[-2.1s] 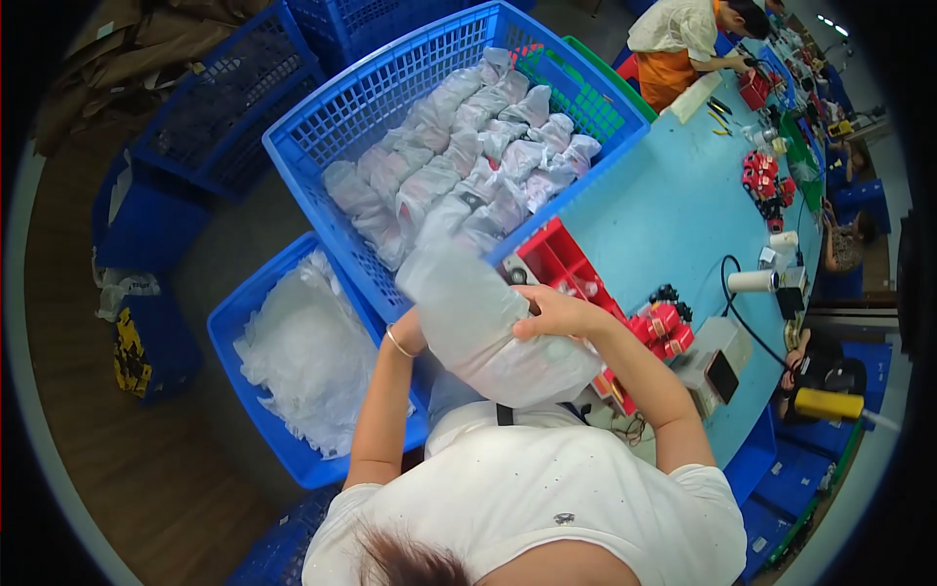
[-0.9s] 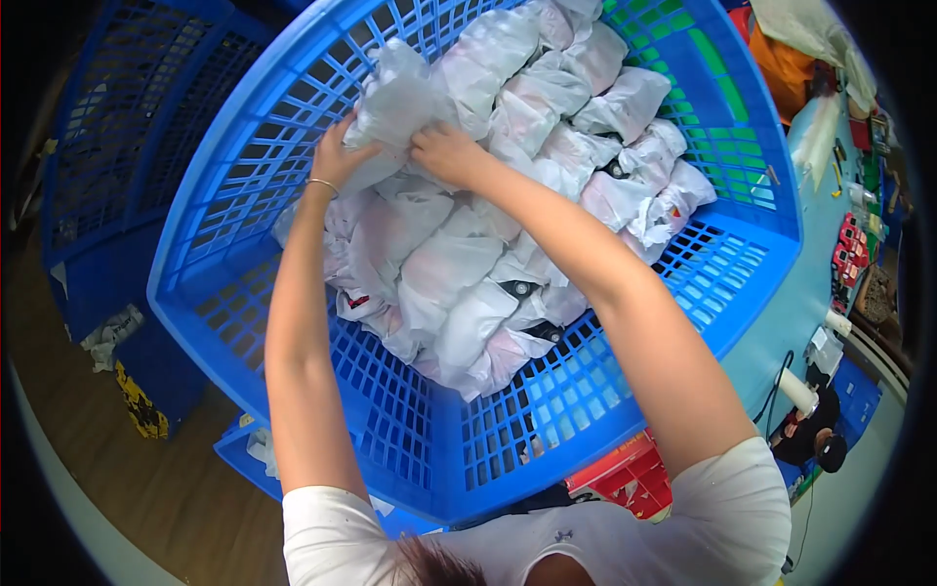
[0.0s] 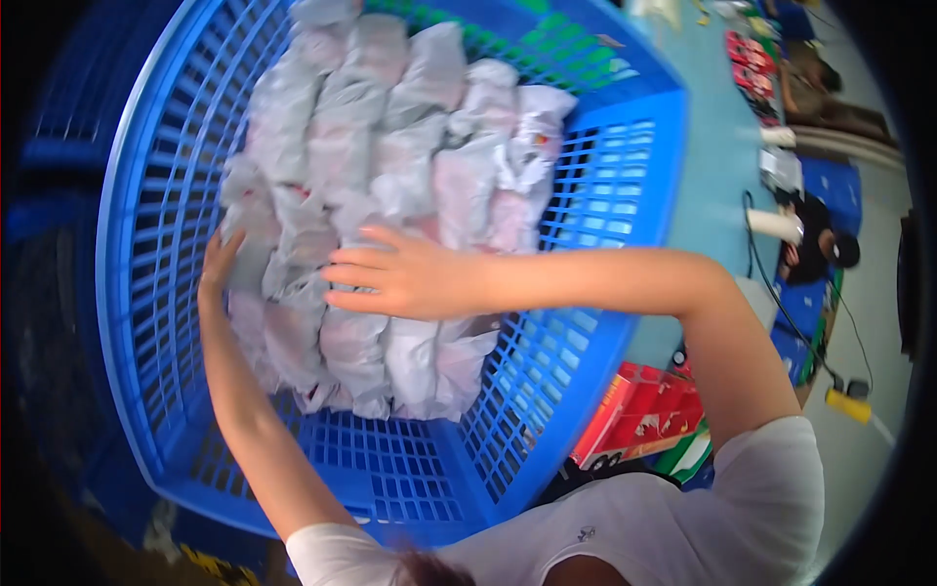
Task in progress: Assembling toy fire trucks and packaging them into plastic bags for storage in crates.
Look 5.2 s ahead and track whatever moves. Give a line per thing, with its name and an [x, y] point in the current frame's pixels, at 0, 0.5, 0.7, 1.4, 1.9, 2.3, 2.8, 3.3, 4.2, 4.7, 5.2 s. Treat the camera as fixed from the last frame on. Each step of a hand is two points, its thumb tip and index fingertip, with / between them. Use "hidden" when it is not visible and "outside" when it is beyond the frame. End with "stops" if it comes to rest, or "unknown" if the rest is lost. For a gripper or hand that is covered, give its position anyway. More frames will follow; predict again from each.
red toy truck cab: hidden [695, 337] [700, 341] [775, 482] [789, 464] [798, 461] [795, 460] [757, 515] outside [461, 528] [443, 485]
white plastic bag: hidden hidden hidden hidden hidden hidden hidden hidden hidden [384, 542] [370, 514]
left hand: [238, 235]/[229, 225] [337, 308]/[324, 281] [459, 320]/[439, 265] [761, 496]/[804, 475] [800, 494]/[830, 472] [793, 517]/[822, 494] [785, 520]/[808, 535] [765, 552]/[777, 543] outside [473, 541]/[455, 533] [453, 499]/[435, 491]
right hand: [379, 295]/[342, 292] [691, 338]/[717, 335] [693, 335]/[710, 327] [784, 498]/[804, 474] [793, 505]/[807, 483] [795, 498]/[808, 476] [784, 481]/[796, 465] [750, 536]/[771, 537] outside [393, 532]/[370, 536] [370, 510]/[358, 516]

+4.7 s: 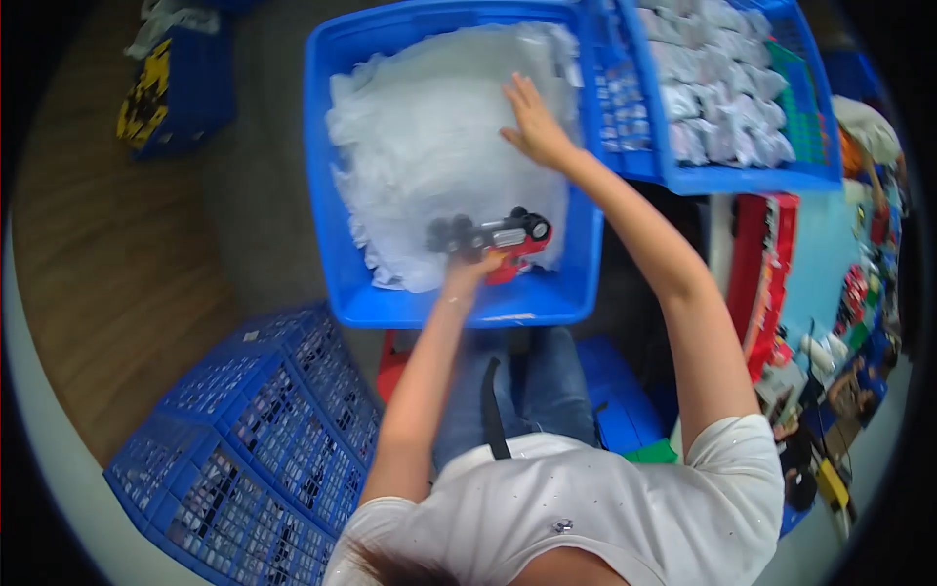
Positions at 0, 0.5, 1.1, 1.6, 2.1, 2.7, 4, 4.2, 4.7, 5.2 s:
red toy truck cab: [501, 243] [492, 226] [491, 233] [490, 239] [501, 232] [515, 224] hidden hidden [673, 281] [748, 365]
white plastic bag: [468, 125] [467, 120] [450, 207] [455, 202] [456, 193] [456, 262] [445, 249] [428, 209] [687, 274] [764, 366]
left hand: [502, 261]/[494, 236] [495, 237]/[483, 218] [484, 232]/[478, 214] [465, 247]/[459, 240] [461, 268]/[445, 244] [480, 362]/[478, 344] [467, 263]/[466, 259] [440, 256]/[440, 240] [673, 296]/[684, 263] [817, 345]/[794, 346]
right hand: [501, 126]/[502, 89] [477, 117]/[464, 103] [472, 212]/[443, 185] [501, 165]/[504, 152] [498, 100]/[505, 87] [482, 180]/[479, 180] [489, 262]/[495, 225] [477, 275]/[491, 234] [670, 409]/[708, 331] [769, 461]/[781, 397]

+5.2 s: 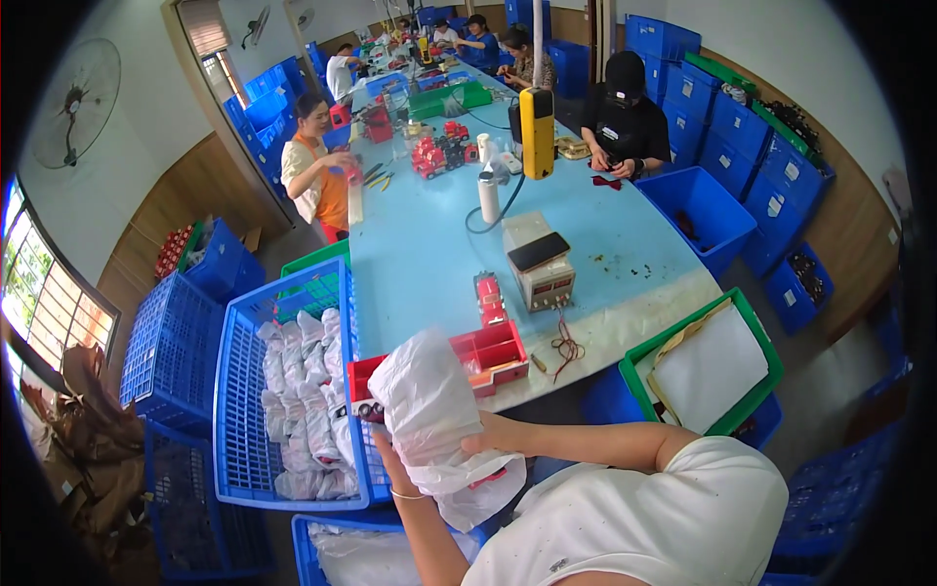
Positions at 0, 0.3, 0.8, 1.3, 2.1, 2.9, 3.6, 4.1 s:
red toy truck cab: [447, 437] [454, 389] [410, 366] [345, 377] [270, 454] [278, 429] [274, 422] [274, 422]
white plastic bag: [439, 425] [447, 372] [401, 353] [326, 371] [266, 448] [276, 425] stops
red toy truck cab: [489, 297] [489, 297] [489, 297] [489, 297] hidden hidden [479, 298] [389, 290]
left hand: [372, 434]/[409, 406] [394, 404]/[421, 380] [400, 380]/[389, 373] [329, 396]/[331, 396] [275, 467]/[272, 478] [297, 467]/[298, 472] [282, 464]/[284, 483] [352, 351]/[325, 325]
right hand: [463, 449]/[440, 419] [464, 393]/[456, 371] [422, 382]/[419, 353] [336, 378]/[337, 368] [278, 428]/[281, 422] [275, 404]/[269, 401] [508, 286]/[523, 267] [403, 299]/[427, 288]

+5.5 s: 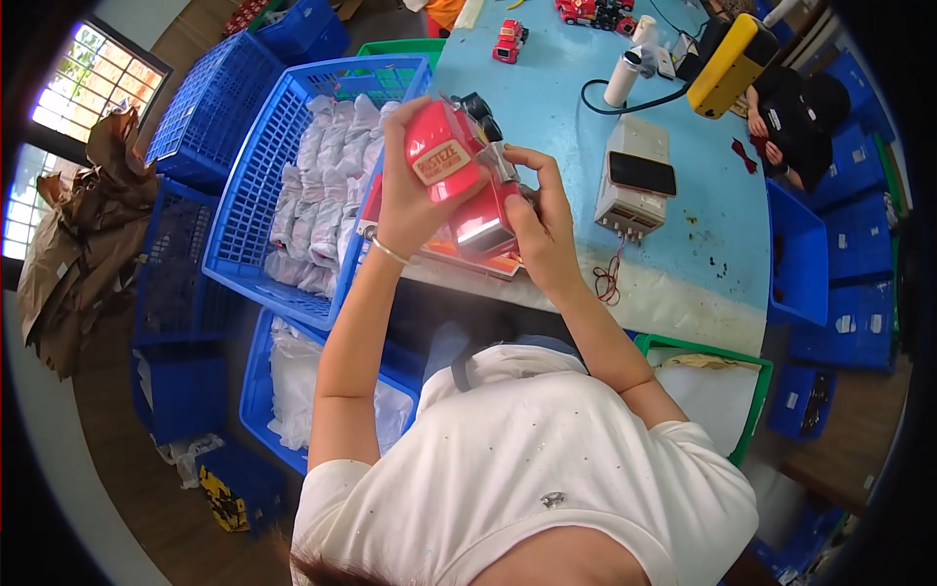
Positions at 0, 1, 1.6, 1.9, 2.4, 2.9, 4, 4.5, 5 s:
red toy truck cab: [461, 173] [338, 421] [376, 407] [390, 395] [386, 422] [328, 440] [347, 426] [345, 305] [297, 224]
white plastic bag: hidden hidden [312, 376] [325, 367] [392, 434] [351, 464] [353, 417] [350, 304] [296, 226]
left hand: [489, 180]/[429, 102] [316, 409]/[330, 383] [380, 413]/[376, 407] [392, 399]/[389, 396] [389, 436]/[388, 432] [335, 500]/[337, 493] [332, 451]/[356, 423] [347, 347]/[345, 334] [310, 248]/[308, 258]
right hand: [510, 201]/[506, 162] [290, 390]/[298, 373] [303, 366]/[285, 364] [305, 346]/[298, 348] [392, 448]/[383, 452] [334, 442]/[324, 415] [344, 433]/[351, 413] [344, 322]/[353, 302] [289, 229]/[296, 214]

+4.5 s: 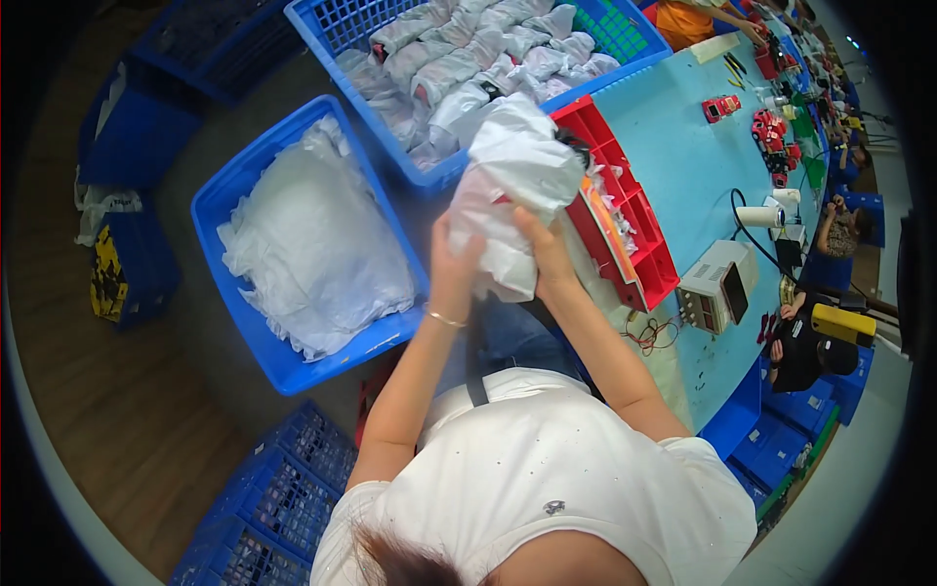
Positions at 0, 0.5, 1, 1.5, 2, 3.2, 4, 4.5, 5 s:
red toy truck cab: [512, 190] [506, 58] [425, 124] [417, 96] [414, 106] hidden hidden hidden hidden
white plastic bag: [509, 190] [504, 58] [423, 130] [418, 107] [411, 114] hidden hidden hidden hidden
red toy truck cab: [720, 108] [720, 108] [720, 108] [720, 108] [720, 108] [681, 36] [343, 331] [374, 275] hidden
white plastic bag: hidden hidden hidden hidden hidden hidden [315, 235] [318, 222] [341, 286]
left hand: [481, 236]/[463, 212] [506, 94]/[467, 94] [436, 135]/[425, 146] [420, 132]/[409, 133] [413, 146]/[406, 147] [579, 73]/[569, 69] [340, 334]/[335, 327] [376, 283]/[368, 273] [368, 285]/[365, 279]
right hand: [516, 214]/[512, 191] [509, 56]/[509, 47] [422, 130]/[423, 127] [406, 114]/[421, 126] [416, 115]/[413, 116] [665, 60]/[679, 53] [349, 222]/[329, 194] [319, 188]/[304, 179] [368, 320]/[363, 318]

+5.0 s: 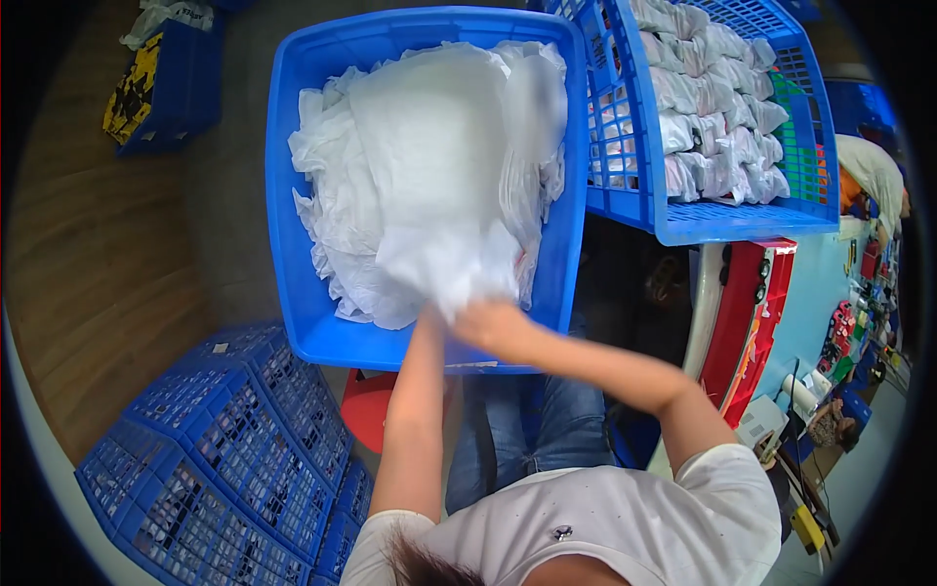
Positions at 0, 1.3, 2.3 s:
red toy truck cab: hidden [651, 377] [629, 57]
white plastic bag: [451, 264] [681, 367] [629, 40]
left hand: [468, 266]/[462, 251] [584, 293]/[656, 256] [632, 129]/[610, 120]
right hand: [470, 331]/[465, 325] [714, 473]/[759, 279] [639, 59]/[627, 56]

